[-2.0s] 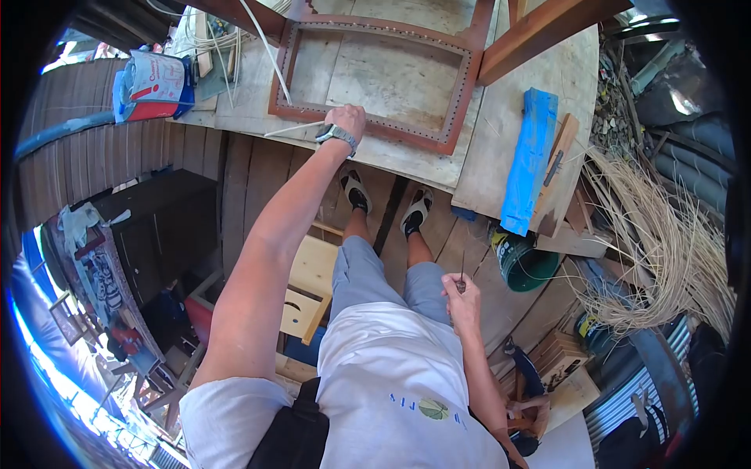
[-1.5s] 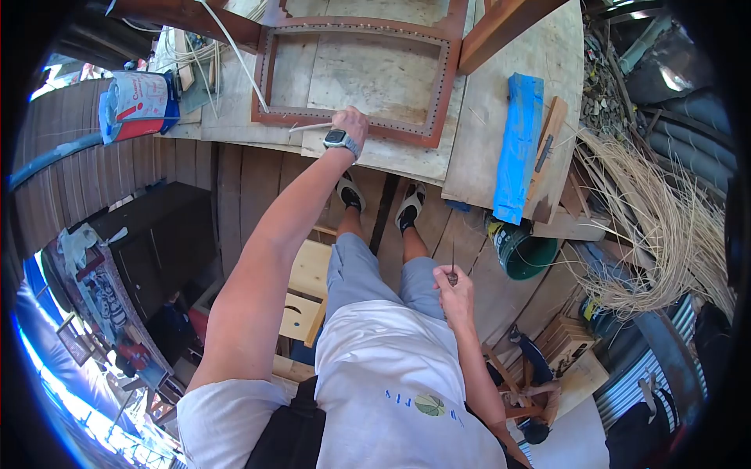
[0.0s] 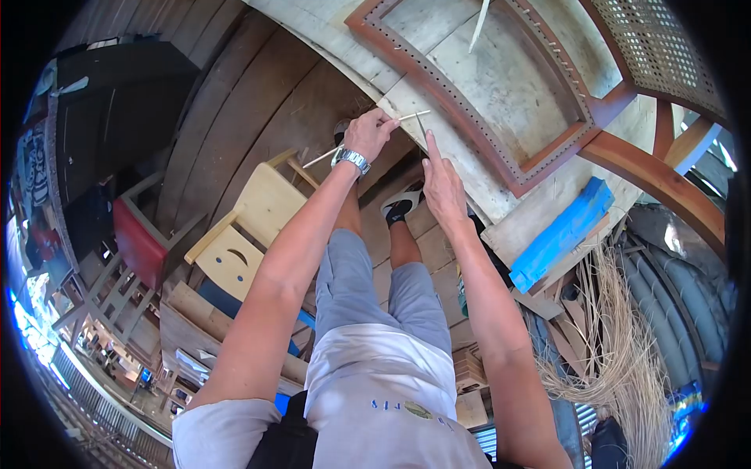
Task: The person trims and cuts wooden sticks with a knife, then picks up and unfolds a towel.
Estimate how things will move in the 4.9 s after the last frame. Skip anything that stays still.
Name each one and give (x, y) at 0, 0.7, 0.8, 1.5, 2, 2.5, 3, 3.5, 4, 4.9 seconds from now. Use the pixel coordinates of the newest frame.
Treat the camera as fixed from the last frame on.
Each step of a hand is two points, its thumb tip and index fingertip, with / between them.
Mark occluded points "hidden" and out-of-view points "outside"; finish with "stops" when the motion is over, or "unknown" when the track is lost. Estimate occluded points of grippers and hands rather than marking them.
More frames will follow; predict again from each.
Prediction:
knife with a wooden handle: (426, 134) (421, 128) (421, 128) (420, 126) (416, 115) (414, 108) (415, 133) (404, 152) (598, 68) (589, 57)
thin pale wooden stick: (366, 138) (364, 135) (364, 134) (360, 132) (371, 123) (358, 120) (343, 146) (330, 167) (326, 119) (350, 102)
left hand: (397, 121)/(388, 126) (397, 122)/(387, 125) (397, 122)/(386, 125) (385, 126)/(378, 126) (384, 124)/(379, 134) (385, 112)/(380, 124) (373, 142)/(365, 151) (367, 160)/(358, 163) (329, 91)/(336, 87) (312, 86)/(312, 94)
right hand: (426, 164)/(433, 132) (422, 162)/(427, 129) (421, 160)/(427, 128) (428, 167)/(425, 124) (423, 149)/(422, 110) (422, 143)/(421, 105) (414, 142)/(421, 134) (402, 185)/(408, 185) (578, 67)/(574, 70) (571, 57)/(572, 66)

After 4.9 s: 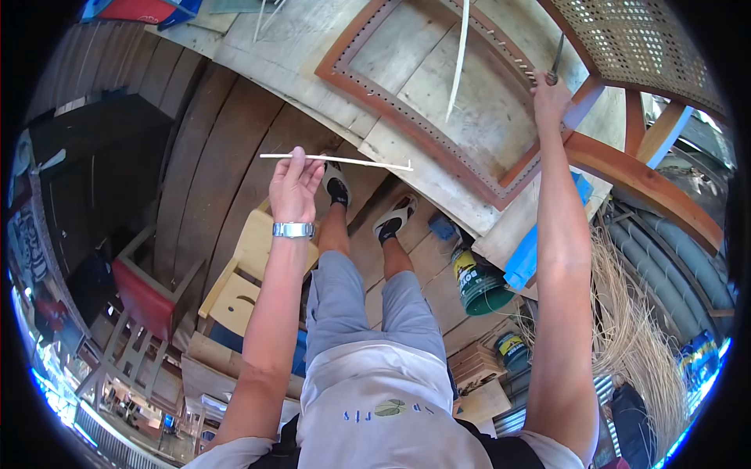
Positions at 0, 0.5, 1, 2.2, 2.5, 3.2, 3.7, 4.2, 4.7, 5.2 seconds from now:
knife with a wooden handle: (555, 67) (551, 67) (554, 71) (482, 147) (445, 146) (397, 168) (396, 166) (393, 159) (390, 153) (386, 146)
thin pale wooden stick: (336, 159) (339, 158) (336, 162) (346, 167) (350, 172) (344, 174) (346, 172) (345, 170) (337, 164) (343, 161)
left hand: (297, 150)/(298, 157) (300, 153)/(301, 155) (298, 158)/(300, 162) (309, 168)/(312, 174) (337, 188)/(347, 208) (360, 167)/(357, 167) (363, 167)/(359, 166) (360, 163)/(357, 163) (359, 156)/(354, 157) (358, 150)/(356, 165)
right hand: (537, 70)/(539, 77) (535, 70)/(539, 76) (537, 72)/(537, 80) (451, 148)/(446, 157) (417, 159)/(416, 162) (403, 197)/(404, 167) (402, 195)/(402, 164) (402, 190)/(398, 157) (401, 185)/(395, 151) (395, 177)/(394, 144)

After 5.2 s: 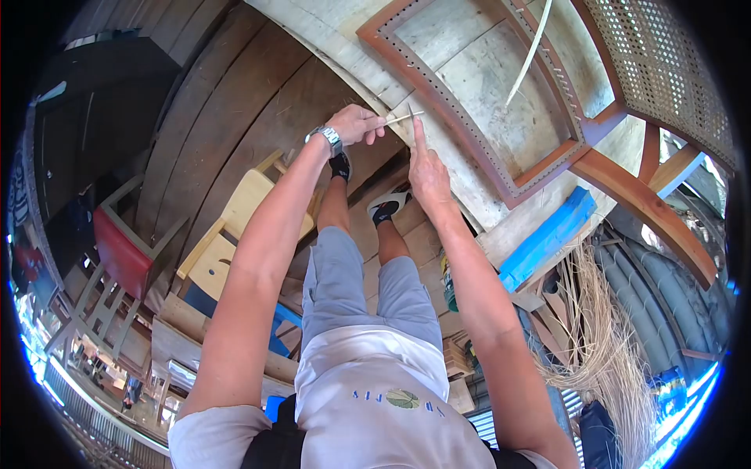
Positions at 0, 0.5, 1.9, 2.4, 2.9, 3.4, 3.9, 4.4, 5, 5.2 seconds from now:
knife with a wooden handle: (414, 122) (423, 141) (576, 59) (559, 53) (567, 152) (568, 427) (507, 468) outside outside outside
thin pale wooden stick: (365, 129) (361, 157) (345, 157) (315, 139) (362, 144) (472, 452) outside outside outside outside
left hand: (384, 120)/(378, 136) (386, 150)/(373, 163) (356, 151)/(359, 159) (325, 133)/(327, 141) (371, 135)/(380, 144) (456, 448)/(434, 438) outside outside outside outside
right hand: (417, 155)/(423, 122) (429, 155)/(431, 144) (562, 61)/(564, 62) (552, 57)/(557, 62) (538, 144)/(529, 145) (552, 435)/(539, 426) outside/(504, 464) outside outside outside

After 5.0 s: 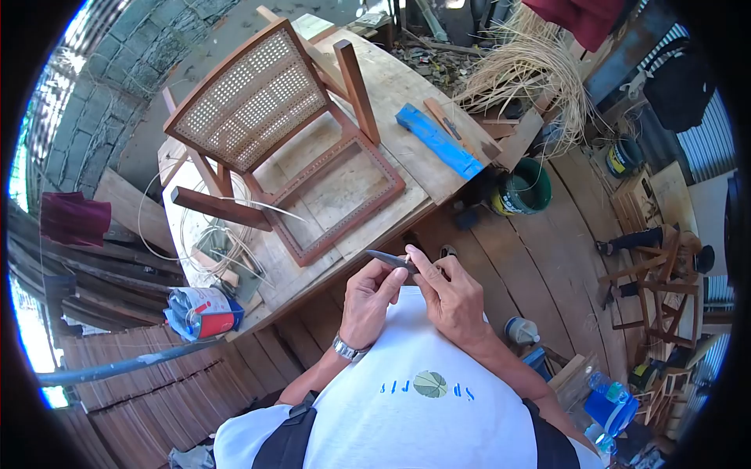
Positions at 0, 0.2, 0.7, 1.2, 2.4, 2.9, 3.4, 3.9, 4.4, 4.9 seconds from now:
knife with a wooden handle: (398, 263) (395, 257) (402, 247) (393, 242) (395, 240) (398, 246) (396, 239) (408, 233) (398, 238) (405, 229)
thin pale wooden stick: (385, 280) (383, 276) (385, 263) (381, 261) (383, 266) (382, 265) (384, 261) (386, 254) stops
left hand: (403, 271)/(408, 266) (400, 266)/(401, 268) (397, 255)/(405, 257) (398, 251)/(402, 252) (399, 252)/(403, 261) (394, 255)/(403, 257) (399, 248)/(401, 251) (396, 240)/(404, 240) (401, 243)/(408, 240) (405, 243)/(405, 255)
right hand: (420, 279)/(414, 249) (418, 275)/(408, 246) (418, 264)/(414, 226) (416, 261)/(406, 229) (425, 253)/(417, 226) (416, 261)/(410, 224) (415, 256)/(406, 224) (424, 249)/(423, 212) (417, 253)/(410, 217) (423, 252)/(414, 223)

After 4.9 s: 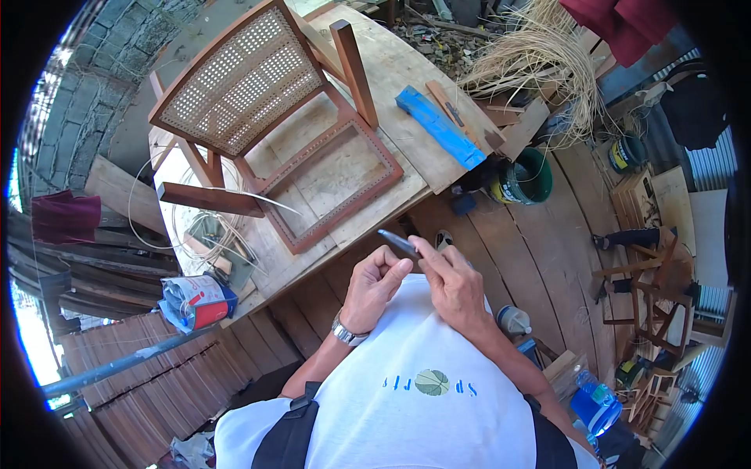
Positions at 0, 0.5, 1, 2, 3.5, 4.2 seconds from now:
knife with a wooden handle: (404, 245) (404, 264) (406, 262) (402, 251) (443, 211) (402, 192)
thin pale wooden stick: (386, 273) (388, 280) (392, 283) (392, 276) (411, 293) (370, 291)
left hand: (403, 260)/(403, 270) (401, 269)/(410, 265) (409, 270)/(412, 276) (406, 260)/(413, 268) (428, 258)/(420, 263) (371, 293)/(363, 309)
right hand: (422, 269)/(414, 240) (422, 279)/(419, 241) (427, 283)/(420, 253) (427, 270)/(415, 242) (431, 236)/(434, 239) (383, 218)/(384, 213)

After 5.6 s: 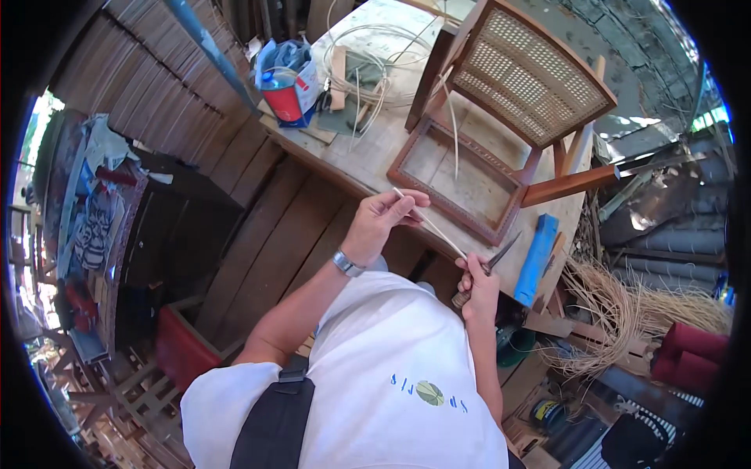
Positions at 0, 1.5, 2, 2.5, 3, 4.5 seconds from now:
knife with a wooden handle: (489, 265) (503, 280) (500, 285) (495, 279) (500, 280) (501, 284)
thin pale wooden stick: (431, 224) (484, 292) (477, 290) (472, 291) (479, 288) (482, 293)
left hand: (408, 199)/(420, 200) (506, 290)/(496, 296) (492, 287)/(497, 288) (493, 287)/(487, 295) (496, 284)/(498, 289) (498, 290)/(494, 303)
right hand: (473, 256)/(471, 257) (502, 302)/(520, 280) (502, 305)/(523, 276) (492, 301)/(510, 275) (501, 302)/(517, 275) (499, 305)/(521, 276)

